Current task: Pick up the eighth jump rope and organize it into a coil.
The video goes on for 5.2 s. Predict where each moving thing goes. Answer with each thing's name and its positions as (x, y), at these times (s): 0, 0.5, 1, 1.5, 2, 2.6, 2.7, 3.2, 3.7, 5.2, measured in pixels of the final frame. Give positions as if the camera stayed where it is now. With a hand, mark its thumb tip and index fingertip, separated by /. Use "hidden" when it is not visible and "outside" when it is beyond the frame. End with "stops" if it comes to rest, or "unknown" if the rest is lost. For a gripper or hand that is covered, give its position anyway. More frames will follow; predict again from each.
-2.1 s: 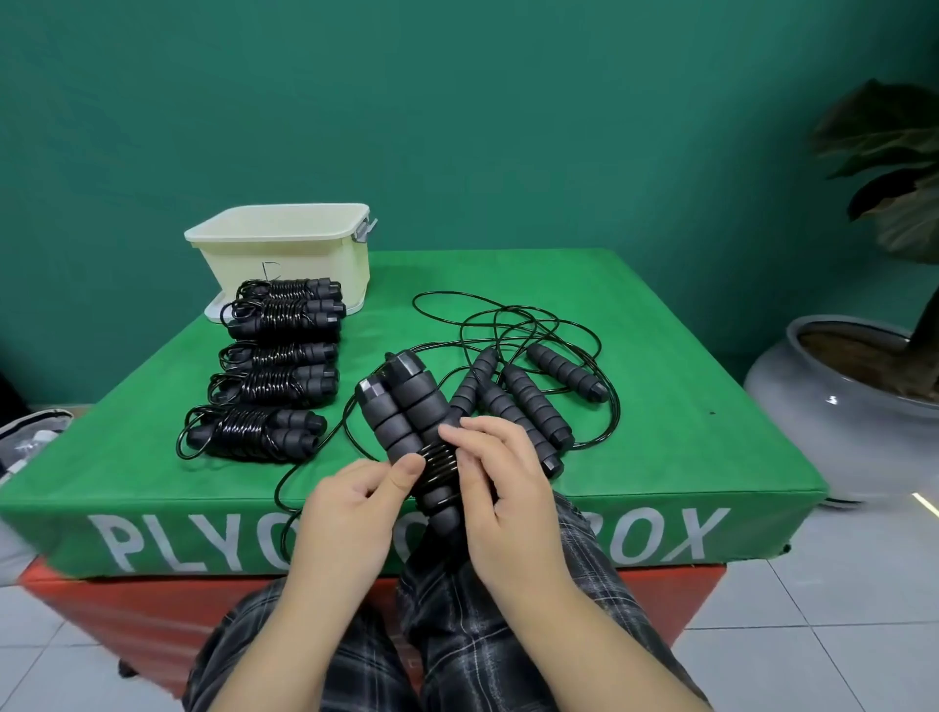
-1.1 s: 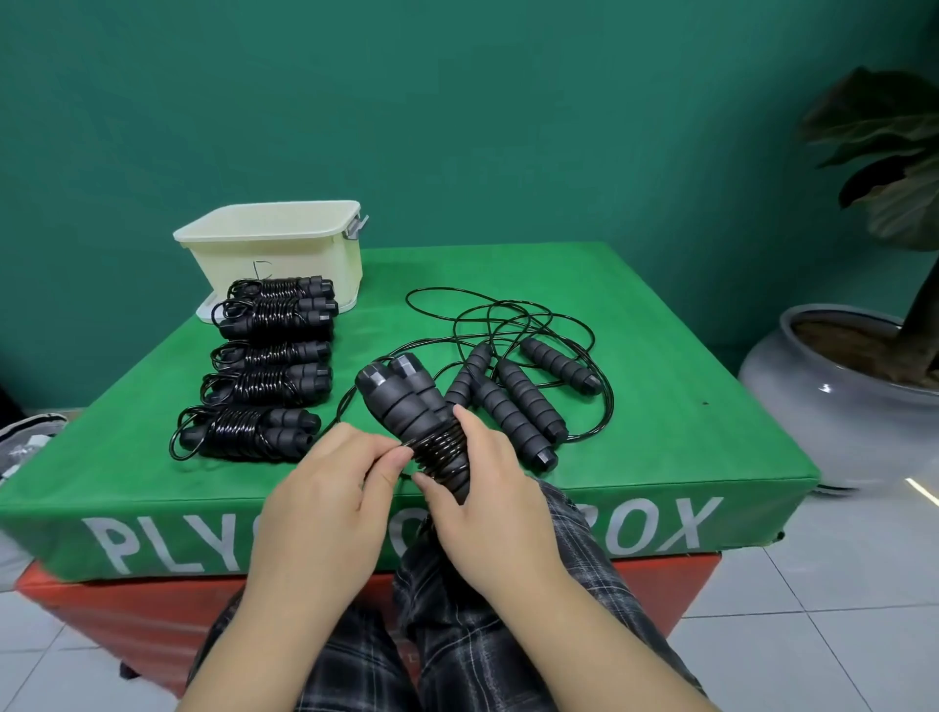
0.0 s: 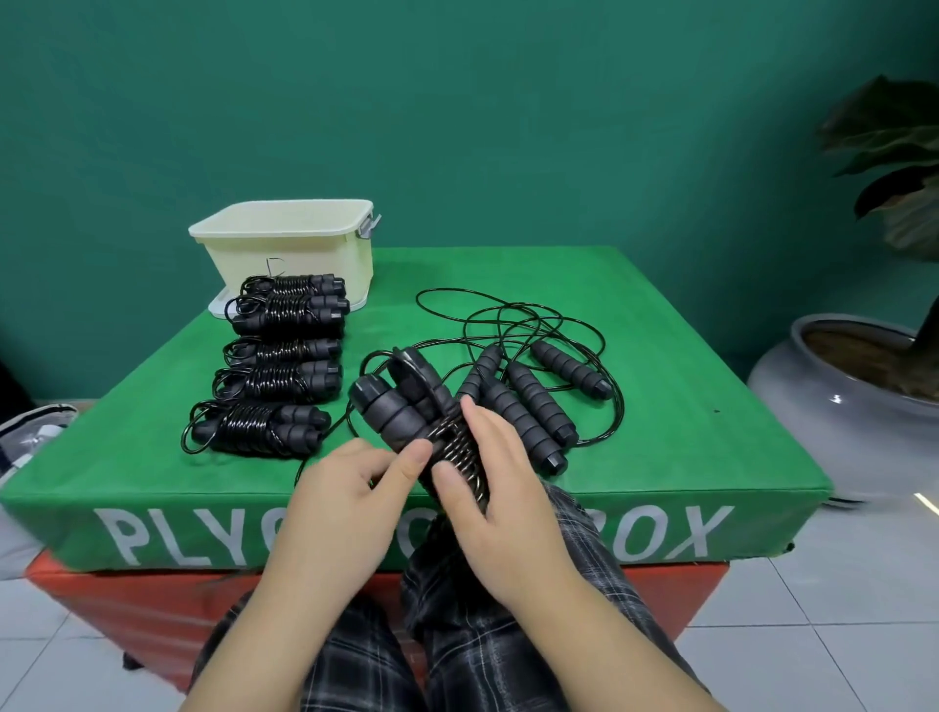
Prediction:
black jump rope with foam handles: (434, 437) (439, 444) (444, 439) (431, 449) (427, 444) (432, 438) (435, 435) (426, 445) (424, 446) (414, 462)
left hand: (426, 433)/(389, 510) (428, 447)/(411, 472) (407, 455)/(389, 508) (407, 461)/(431, 470) (413, 452)/(393, 478) (423, 448)/(401, 486) (425, 455)/(406, 498) (403, 448)/(392, 457) (411, 439)/(375, 509) (394, 460)/(404, 454)
right hand: (439, 460)/(455, 391) (421, 484)/(447, 407) (428, 473)/(454, 408) (454, 460)/(438, 436) (417, 481)/(447, 406) (413, 482)/(455, 388) (415, 479)/(449, 392) (413, 495)/(431, 419) (456, 447)/(444, 408) (415, 496)/(421, 424)

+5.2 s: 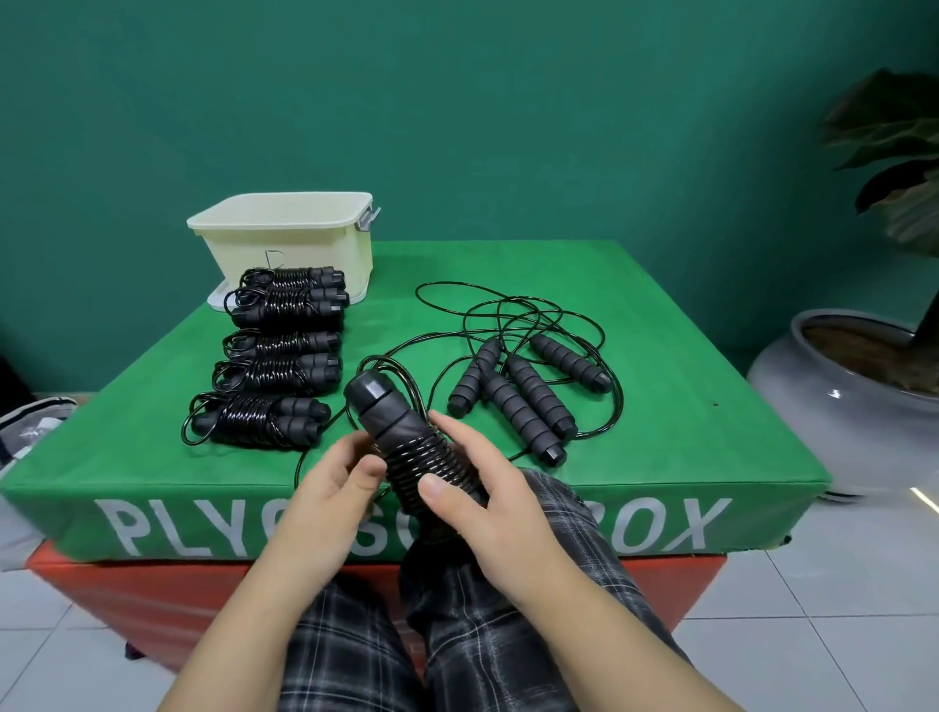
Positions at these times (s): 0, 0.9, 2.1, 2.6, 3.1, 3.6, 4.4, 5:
black jump rope with foam handles: (414, 452) (431, 441) (426, 449) (442, 448) (427, 451) (425, 468) (424, 481) (424, 465)
left hand: (394, 449)/(404, 444) (417, 437)/(407, 477) (402, 445)/(406, 499) (416, 456)/(421, 448) (398, 448)/(398, 432) (404, 442)/(414, 449) (409, 457)/(365, 476) (414, 429)/(363, 504)
right hand: (415, 485)/(421, 415) (401, 473)/(453, 378) (438, 458)/(430, 396) (411, 479)/(437, 408) (405, 504)/(436, 417) (409, 467)/(434, 398) (429, 470)/(425, 414) (382, 510)/(416, 397)

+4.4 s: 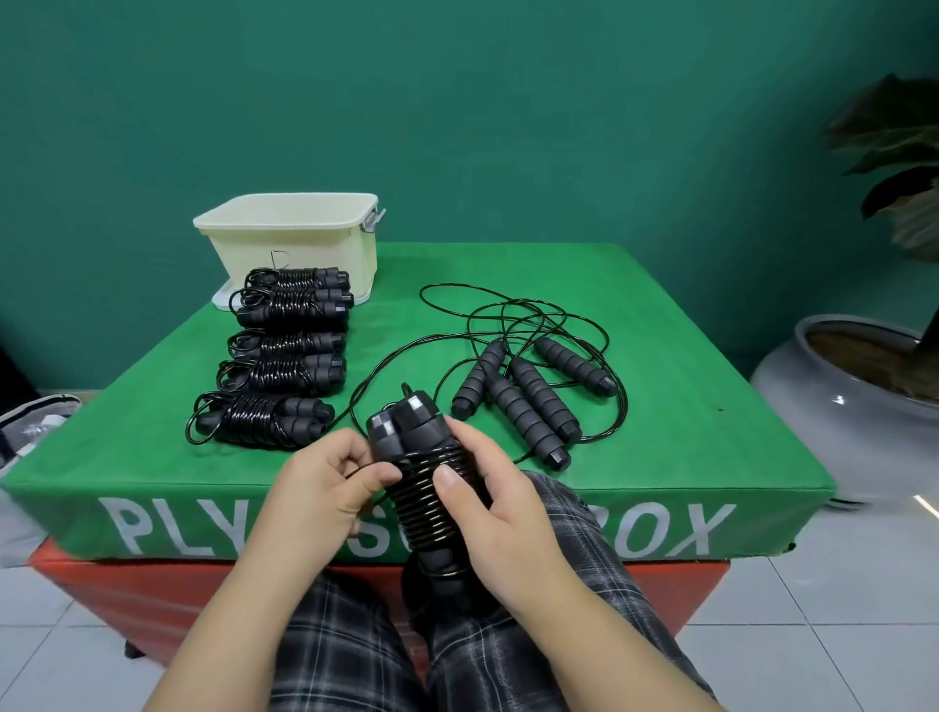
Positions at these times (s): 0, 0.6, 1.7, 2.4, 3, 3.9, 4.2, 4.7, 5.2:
black jump rope with foam handles: (428, 484) (429, 468) (484, 487) (518, 477) (517, 491) (539, 479) (577, 461) (556, 463) (550, 460)
left hand: (414, 460)/(370, 478) (419, 431)/(367, 507) (509, 426)/(448, 422) (537, 427)/(527, 419) (530, 443)/(533, 439) (545, 439)/(546, 404) (593, 431)/(571, 414) (566, 426)/(548, 416) (557, 429)/(540, 417)
right hand: (434, 474)/(430, 417) (387, 513)/(421, 400) (486, 432)/(481, 391) (537, 418)/(541, 408) (642, 412)/(594, 452) (586, 427)/(636, 359) (614, 423)/(643, 371) (578, 413)/(580, 391) (575, 419)/(577, 423)

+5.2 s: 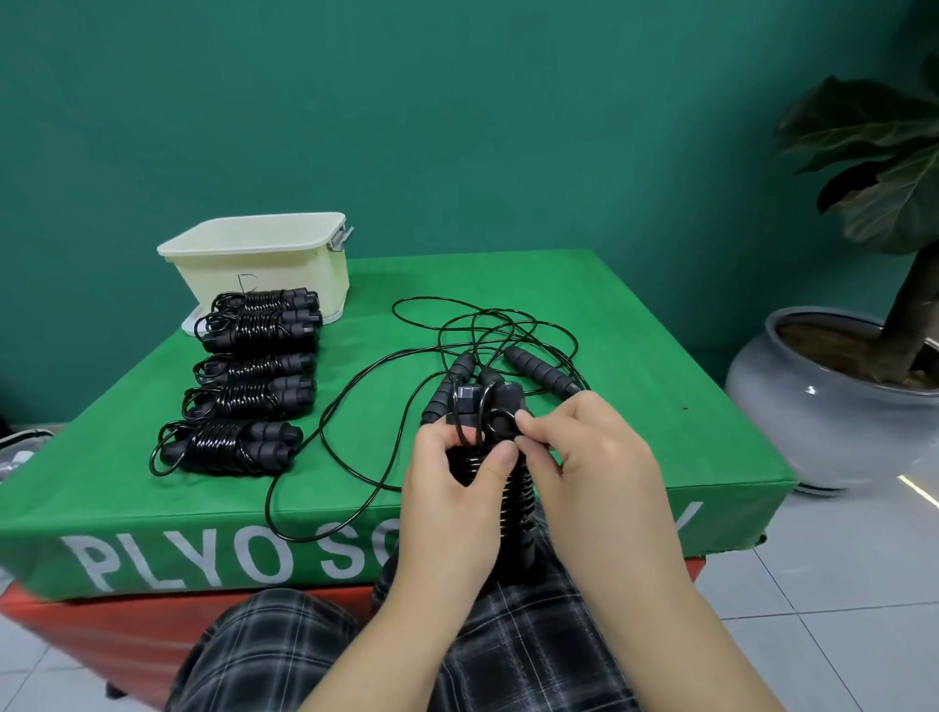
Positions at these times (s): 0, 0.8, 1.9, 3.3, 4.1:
black jump rope with foam handles: (502, 473) (505, 477) (456, 481) (450, 446) (384, 438)
left hand: (509, 441)/(490, 430) (494, 440)/(511, 398) (415, 434)/(436, 431) (425, 425)/(399, 406) (418, 458)/(426, 447)
right hand: (523, 431)/(526, 434) (534, 427)/(502, 401) (459, 475)/(467, 418) (454, 448)/(464, 394) (408, 462)/(454, 429)

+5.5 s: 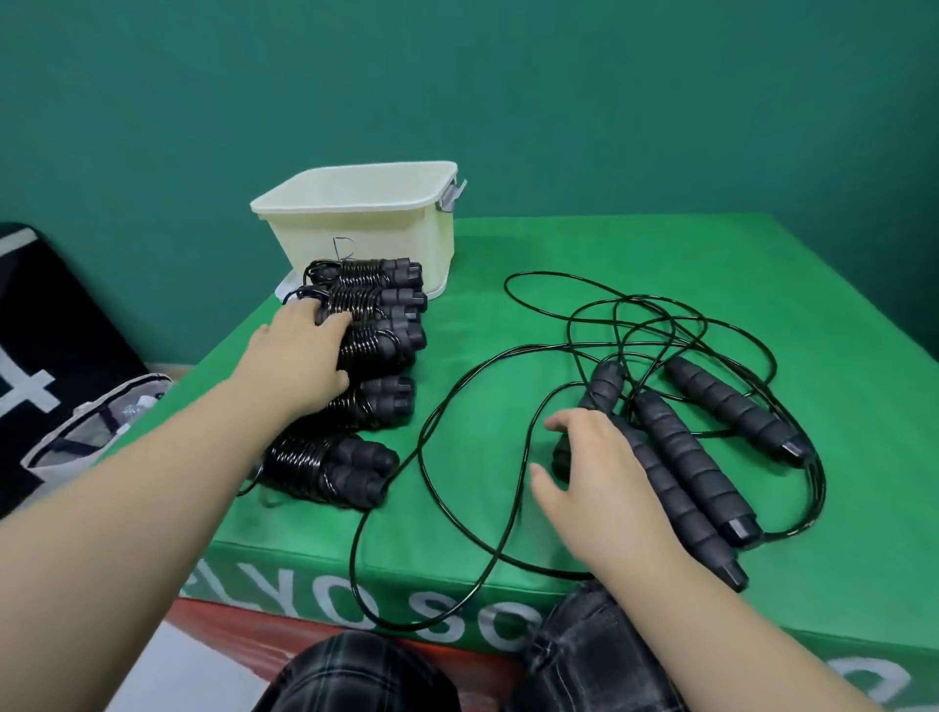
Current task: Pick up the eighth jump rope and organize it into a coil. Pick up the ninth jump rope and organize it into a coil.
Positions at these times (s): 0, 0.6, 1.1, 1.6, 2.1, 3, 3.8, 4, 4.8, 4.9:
black jump rope with foam handles: (685, 477) (678, 459) (678, 445) (595, 459) (680, 456) (833, 501) (871, 448) (857, 466) outside outside
left hand: (348, 372)/(343, 308) (515, 432)/(513, 360) (581, 463)/(558, 409) (576, 393)/(573, 382) (449, 302)/(461, 322) (540, 429)/(538, 411) (522, 443)/(421, 358) (529, 462)/(447, 357) (761, 696)/(710, 577) outside/(737, 601)
right hand: (529, 455)/(542, 414) (599, 454)/(608, 428) (643, 467)/(663, 435) (587, 516)/(584, 417) (648, 491)/(690, 468) (775, 523)/(816, 517) (814, 503)/(854, 441) (788, 540)/(830, 471) outside/(671, 623) outside/(649, 627)

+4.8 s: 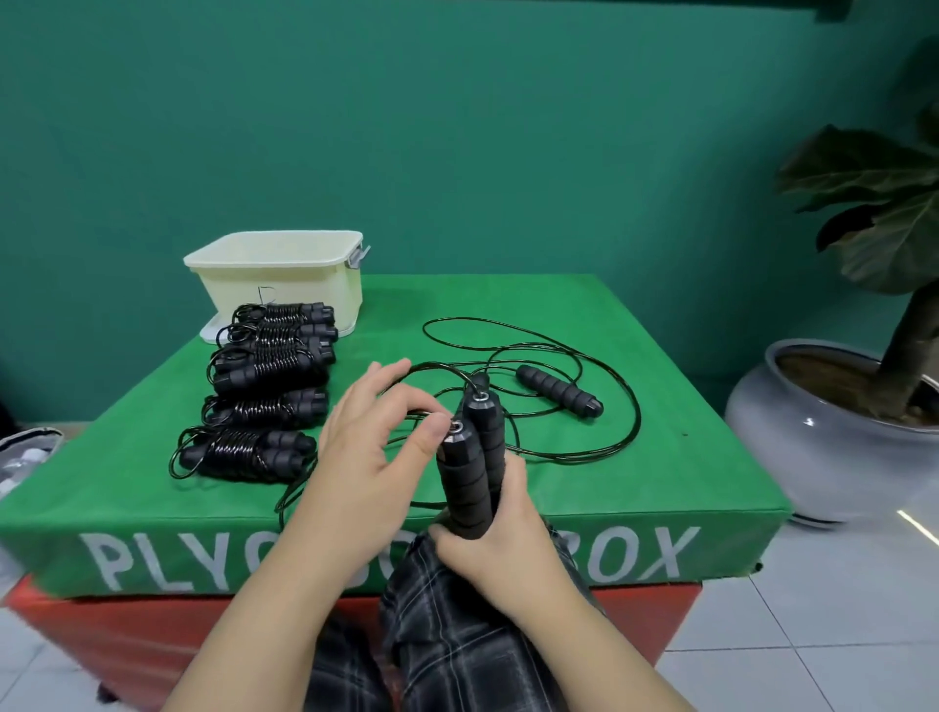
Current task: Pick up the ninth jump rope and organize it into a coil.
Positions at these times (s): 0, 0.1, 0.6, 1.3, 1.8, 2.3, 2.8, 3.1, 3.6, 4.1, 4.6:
black jump rope with foam handles: (474, 467) (470, 472) (482, 468) (492, 465) (549, 454) (508, 481) (517, 443) (536, 453) (547, 456) (587, 442) (569, 440)
left hand: (442, 416)/(449, 407) (449, 418)/(455, 410) (460, 410)/(493, 373) (489, 424)/(480, 395) (474, 500)/(478, 506) (425, 437)/(431, 452) (437, 447)/(434, 485) (453, 515)/(474, 475) (467, 531)/(499, 494) (400, 518)/(409, 531) (426, 456)/(402, 500)
right hand: (427, 530)/(464, 469) (428, 542)/(458, 480) (433, 532)/(477, 481) (462, 534)/(478, 488) (509, 528)/(520, 499) (506, 527)/(515, 498) (481, 515)/(496, 473) (492, 454)/(488, 457) (488, 460)/(488, 466) (533, 486)/(544, 453) (558, 485)/(547, 442)

